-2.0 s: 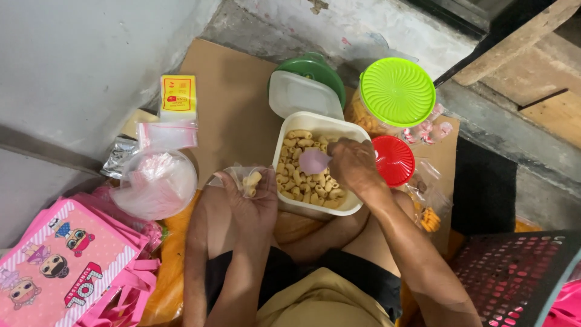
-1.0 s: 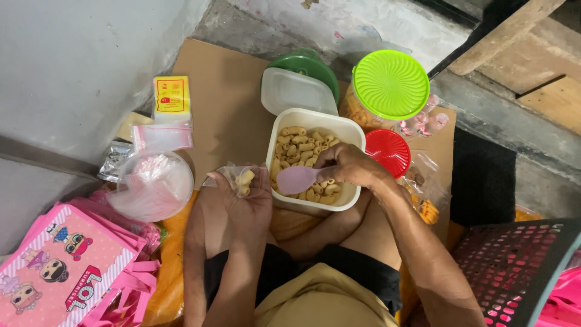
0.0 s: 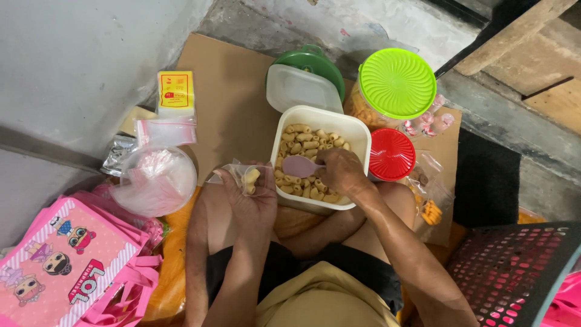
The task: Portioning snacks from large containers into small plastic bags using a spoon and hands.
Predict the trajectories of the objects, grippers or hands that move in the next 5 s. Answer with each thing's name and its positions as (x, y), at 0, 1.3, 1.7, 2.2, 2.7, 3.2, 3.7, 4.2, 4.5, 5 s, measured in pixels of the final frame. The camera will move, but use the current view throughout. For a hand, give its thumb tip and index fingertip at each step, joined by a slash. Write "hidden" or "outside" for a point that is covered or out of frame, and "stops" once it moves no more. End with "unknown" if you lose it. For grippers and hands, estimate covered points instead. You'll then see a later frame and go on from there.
pale pink plastic spoon: (311, 167) (308, 175) (336, 202) (410, 87) (409, 92) stops
small clear bag of macaroni snacks: (249, 179) (252, 182) (249, 183) (245, 191) (223, 194) (224, 195) (225, 197) (224, 197) (221, 194) (252, 179)
white square lid: (303, 91) (303, 91) (303, 91) (303, 91) (306, 91) (290, 71) (339, 155) (323, 161) (326, 159) (319, 156)
left hand: (214, 170)/(243, 165) (213, 174)/(242, 169) (210, 175)/(240, 170) (206, 182)/(233, 178) (191, 188)/(211, 180) (197, 188)/(217, 177) (200, 192)/(215, 178) (198, 192)/(213, 178) (187, 189)/(213, 174) (220, 168)/(251, 154)
right hand: (321, 171)/(317, 166) (319, 183)/(319, 184) (350, 198)/(348, 196) (410, 100)/(419, 85) (271, 109)/(277, 107) (313, 64)/(311, 56) (375, 204)/(374, 190) (360, 230)/(348, 204) (312, 179)/(315, 153) (279, 168)/(276, 143)

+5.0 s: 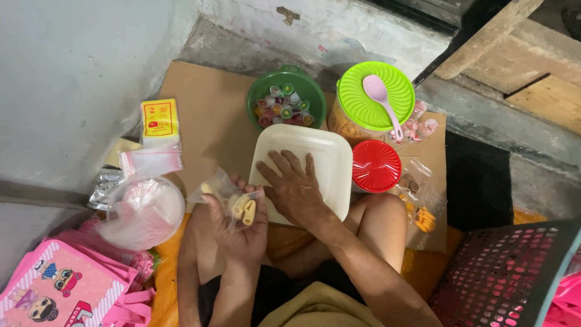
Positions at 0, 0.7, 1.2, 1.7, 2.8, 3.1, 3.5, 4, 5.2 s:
small clear bag of macaroni snacks: (234, 203) (278, 193) (308, 197) (312, 188) (321, 215) (313, 208) (312, 204) (311, 192) (309, 205)
left hand: (201, 196)/(232, 178) (269, 186)/(281, 168) (261, 195)/(280, 172) (316, 205)/(293, 182) (323, 207)/(315, 186) (327, 215)/(306, 178) (327, 219)/(309, 181) (326, 221)/(318, 191) (313, 178)/(294, 158)
right hand: (262, 189)/(258, 164) (316, 182)/(317, 172) (345, 183)/(339, 181) (344, 192)/(343, 181) (331, 193)/(329, 197) (326, 189)/(324, 195) (327, 181)/(325, 187) (332, 173)/(327, 172) (321, 175)/(328, 163)

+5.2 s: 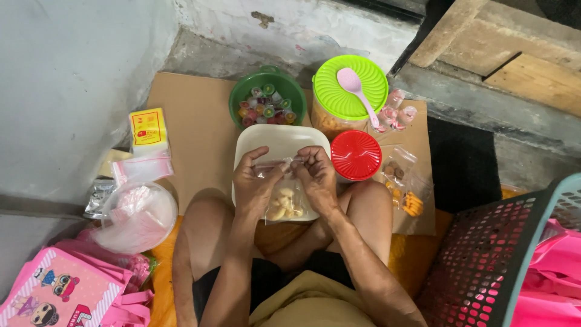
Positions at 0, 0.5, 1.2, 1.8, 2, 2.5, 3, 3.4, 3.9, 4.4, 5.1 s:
left hand: (284, 167)/(267, 150) (286, 168)/(266, 148) (288, 171)/(254, 153) (269, 162)/(283, 173) (269, 160)/(276, 173) (273, 167)/(265, 156) (280, 167)/(263, 151) (277, 167)/(260, 153) (280, 170)/(261, 152) stops
right hand: (293, 164)/(300, 152) (295, 165)/(303, 157) (311, 160)/(322, 156) (297, 166)/(303, 159) (293, 151)/(299, 141) (286, 164)/(294, 151) (285, 163)/(293, 151) (291, 161)/(299, 150) (290, 163)/(301, 153) stops

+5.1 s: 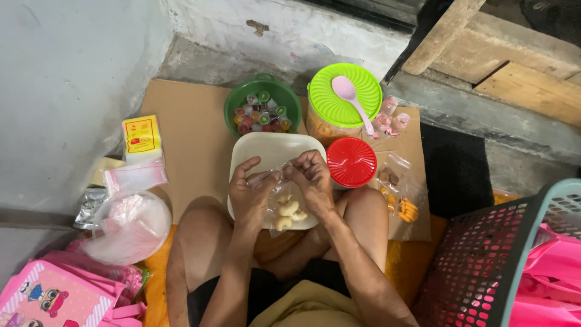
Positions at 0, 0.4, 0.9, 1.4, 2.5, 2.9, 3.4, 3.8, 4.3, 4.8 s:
small clear bag of macaroni snacks: (285, 203) (285, 206) (283, 202) (278, 200) (280, 201) (276, 194) (278, 190) (276, 191) (281, 194) (282, 202)
left hand: (281, 178)/(259, 161) (281, 180)/(261, 160) (274, 185)/(258, 166) (257, 184)/(240, 167) (258, 180)/(250, 173) (250, 175)/(238, 161) (278, 199)/(249, 160) (281, 201)/(270, 170) (284, 202)/(277, 177) (278, 191)/(276, 184)
right hand: (288, 170)/(297, 163) (287, 174)/(296, 169) (290, 170)/(303, 168) (293, 167)/(306, 168) (295, 178)/(296, 166) (303, 181)/(312, 160) (280, 200)/(286, 166) (281, 192)/(289, 168) (283, 187)/(296, 165) (300, 176)/(304, 167)

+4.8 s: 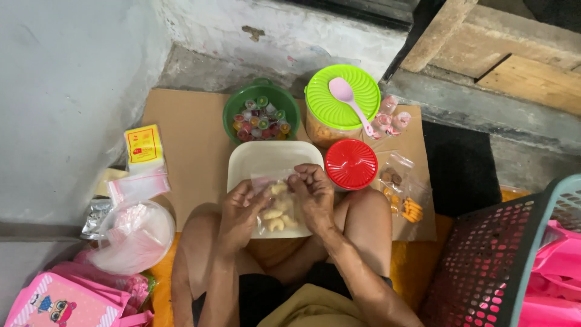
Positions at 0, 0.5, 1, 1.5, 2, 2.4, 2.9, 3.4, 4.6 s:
small clear bag of macaroni snacks: (276, 203) (279, 217) (279, 219) (282, 216) (279, 213) (284, 217) (415, 179) (391, 175) (391, 175)
white square lid: (275, 189) (275, 189) (275, 189) (275, 189) (275, 189) (275, 189) (275, 189) (275, 189) (198, 153)
white square container of macaroni snacks: (275, 193) (275, 193) (275, 193) (275, 193) (275, 193) (275, 193) (275, 193) (275, 193) (201, 161)
left hand: (270, 193)/(268, 185) (277, 189)/(272, 181) (276, 193)/(267, 178) (278, 190)/(266, 177) (265, 188)/(260, 179) (265, 191)/(267, 180) (195, 198)/(185, 192) (191, 236)/(185, 237) (177, 282)/(159, 285)
right hand: (293, 177)/(296, 167) (284, 183)/(289, 173) (284, 186)/(292, 176) (291, 181)/(304, 169) (296, 175)/(302, 166) (288, 209)/(299, 183) (433, 176)/(434, 176) (395, 192)/(412, 186) (217, 207)/(217, 169)

